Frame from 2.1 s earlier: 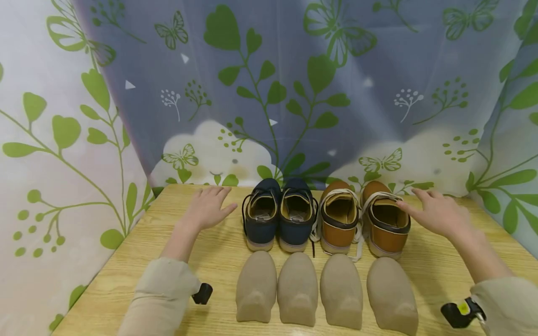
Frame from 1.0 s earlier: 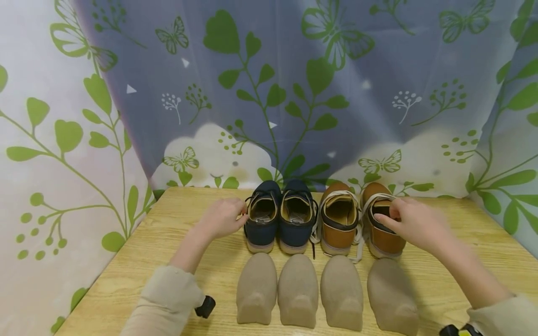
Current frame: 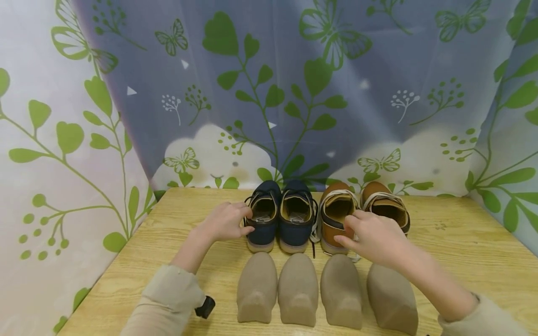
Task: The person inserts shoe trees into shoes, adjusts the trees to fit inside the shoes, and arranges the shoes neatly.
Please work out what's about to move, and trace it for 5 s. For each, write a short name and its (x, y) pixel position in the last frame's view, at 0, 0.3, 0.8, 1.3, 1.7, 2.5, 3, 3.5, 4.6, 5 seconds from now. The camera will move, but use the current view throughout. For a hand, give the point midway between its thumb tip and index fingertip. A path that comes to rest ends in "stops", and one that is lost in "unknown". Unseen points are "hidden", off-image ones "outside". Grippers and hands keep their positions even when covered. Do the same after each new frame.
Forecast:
beige shoe tree: (257, 287) (257, 287) (257, 287) (257, 287) (257, 287) (257, 287) (257, 287) (256, 271) (254, 268) (253, 265)
right hand: (340, 236) (329, 242) (307, 253) (278, 273) (262, 294) (246, 303) (245, 289) (245, 286) (252, 278) (249, 270)

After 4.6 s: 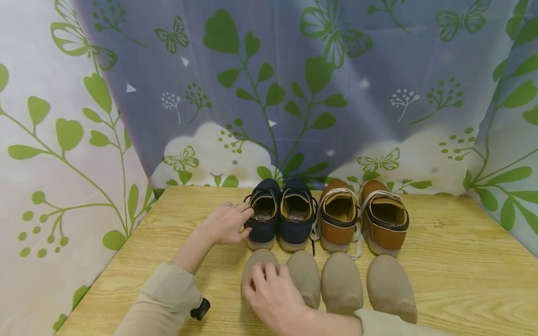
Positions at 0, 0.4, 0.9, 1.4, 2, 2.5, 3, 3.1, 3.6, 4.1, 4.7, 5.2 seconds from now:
beige shoe tree: (260, 263) (260, 259) (258, 260) (251, 266) (264, 259) (279, 242) (285, 214) (284, 211) (279, 194) (270, 191) (263, 194) (261, 195)
right hand: (253, 276) (250, 267) (252, 268) (263, 260) (282, 252) (295, 232) (300, 208) (299, 204) (289, 189) (278, 187) (269, 190) (265, 192)

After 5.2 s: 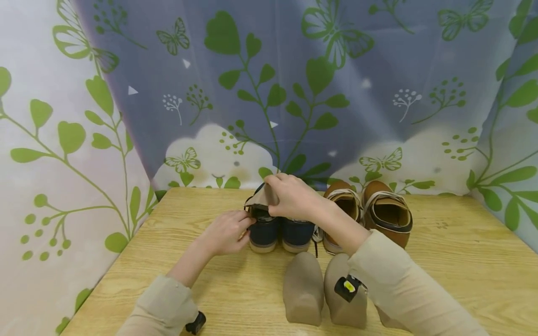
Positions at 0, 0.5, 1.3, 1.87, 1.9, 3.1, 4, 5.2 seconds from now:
beige shoe tree: (263, 197) (262, 198) (261, 202) (258, 203) (258, 203) (255, 205) stops
right hand: (266, 193) (266, 195) (265, 198) (264, 199) (264, 199) (263, 201) stops

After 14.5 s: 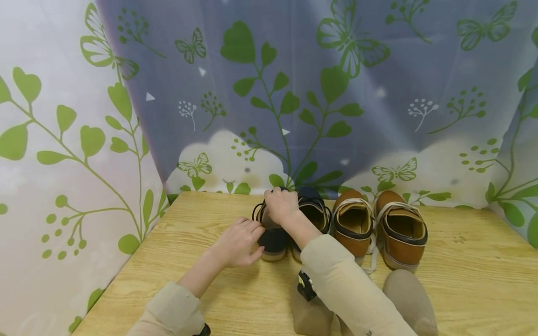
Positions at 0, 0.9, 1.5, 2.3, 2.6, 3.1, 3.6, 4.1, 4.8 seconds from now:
left hand: (264, 237) (264, 236) (264, 237) (265, 237) (264, 237) (265, 236) (264, 236) (266, 231) (279, 231)
right hand: (270, 205) (271, 203) (271, 201) (271, 203) (270, 205) (272, 207) (277, 212) (285, 211) (295, 215)

